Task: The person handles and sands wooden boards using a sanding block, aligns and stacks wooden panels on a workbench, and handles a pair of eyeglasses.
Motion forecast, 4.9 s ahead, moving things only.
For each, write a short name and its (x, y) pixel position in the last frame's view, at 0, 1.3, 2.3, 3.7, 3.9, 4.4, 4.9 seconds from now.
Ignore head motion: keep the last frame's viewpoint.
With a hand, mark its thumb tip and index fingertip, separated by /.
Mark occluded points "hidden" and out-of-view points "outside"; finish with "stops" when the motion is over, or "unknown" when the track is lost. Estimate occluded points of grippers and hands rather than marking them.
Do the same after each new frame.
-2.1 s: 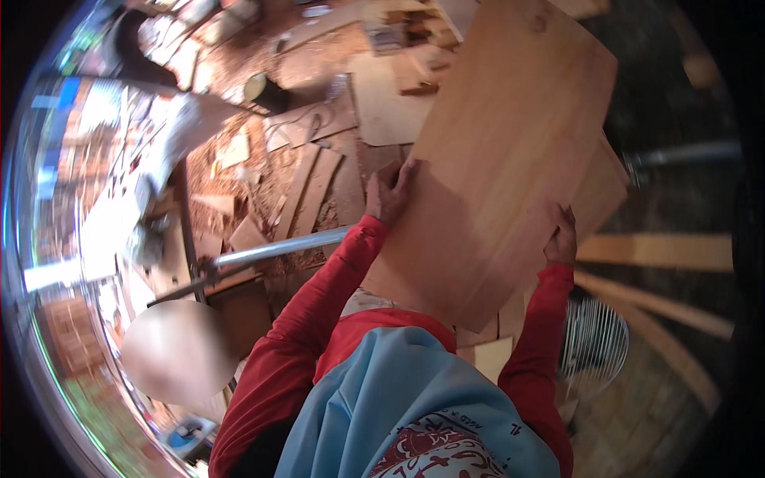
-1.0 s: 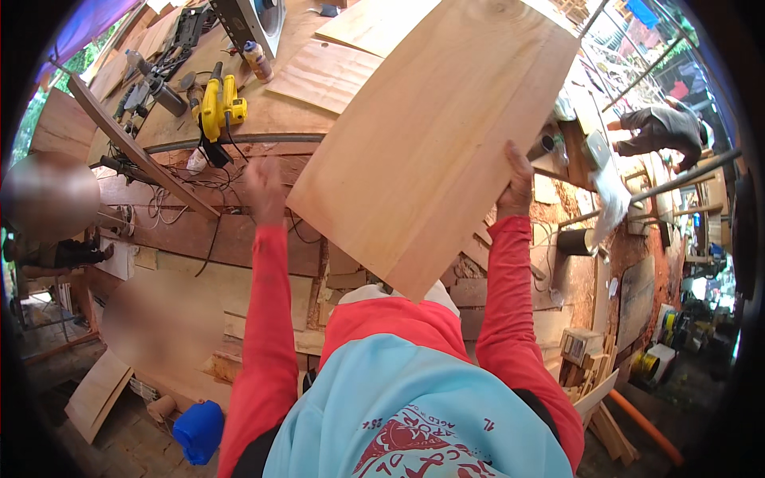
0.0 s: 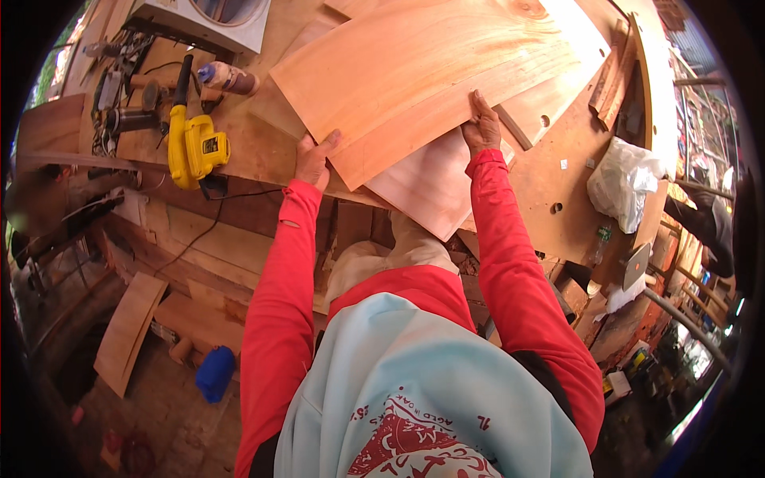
wide plywood panel: (424, 78) (407, 79) (425, 86) (340, 102) stops
long curved wooden strip: (84, 160) (84, 160) (84, 160) (84, 160) (84, 160) (84, 160) (118, 139)
left hand: (336, 135)/(330, 124) (352, 178)/(319, 162) (355, 177)/(336, 145) (317, 312)/(318, 312) (267, 325)/(270, 326) (198, 303)/(200, 299) (161, 292)/(163, 289)
right hand: (478, 95)/(474, 92) (395, 168)/(390, 130) (401, 146)/(389, 111) (248, 228)/(240, 220) (232, 241)/(225, 233) (136, 223)/(132, 211) (86, 111)/(92, 109)

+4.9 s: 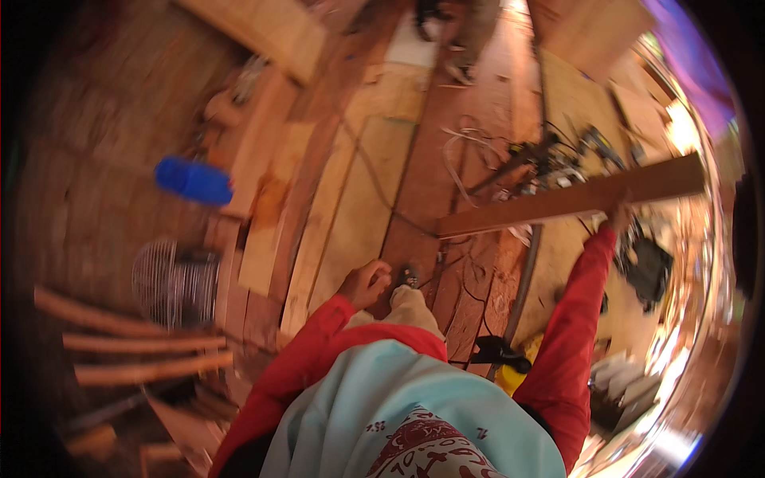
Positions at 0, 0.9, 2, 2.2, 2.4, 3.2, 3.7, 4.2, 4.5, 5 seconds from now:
long curved wooden strip: (574, 201) (242, 50) (243, 15) (246, 18) (239, 33) (254, 53) (254, 53) (254, 53) hidden hidden
left hand: (395, 278)/(396, 271) (279, 55)/(263, 66) (238, 15)/(226, 26) (248, 21)/(239, 29) (252, 35)/(242, 42) (257, 60)/(261, 68) (296, 14)/(307, 20) (279, 10)/(271, 29) outside/(263, 18) (248, 3)/(233, 16)
right hand: (636, 212)/(629, 209) (313, 8)/(318, 2) (409, 92)/(411, 99) (403, 103)/(404, 109) (372, 72)/(374, 78) (331, 64)/(335, 69) (310, 32)/(316, 34) outside outside outside

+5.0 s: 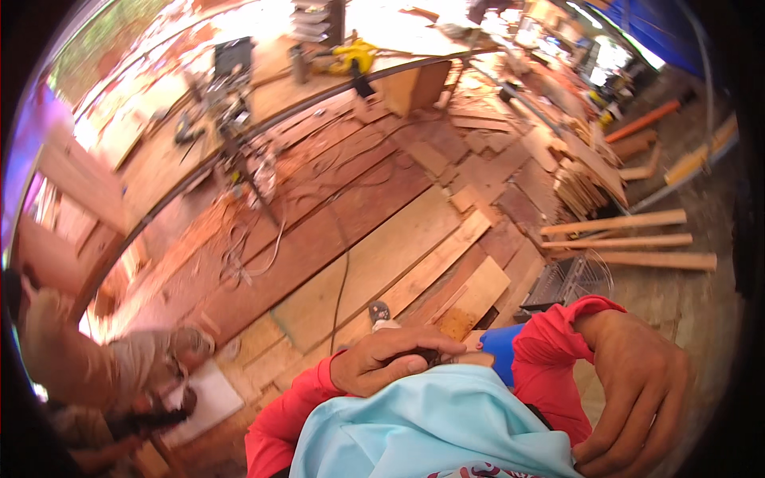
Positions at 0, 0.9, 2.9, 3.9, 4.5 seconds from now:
black-framed eyeglasses: (428, 356) (487, 220) hidden hidden hidden
left hand: (424, 362)/(458, 345) (482, 202)/(490, 222) outside (388, 51)/(385, 51) (335, 83)/(332, 87)
right hand: (648, 460)/(628, 459) (511, 214)/(507, 207) outside (385, 66)/(379, 72) (381, 76)/(378, 76)

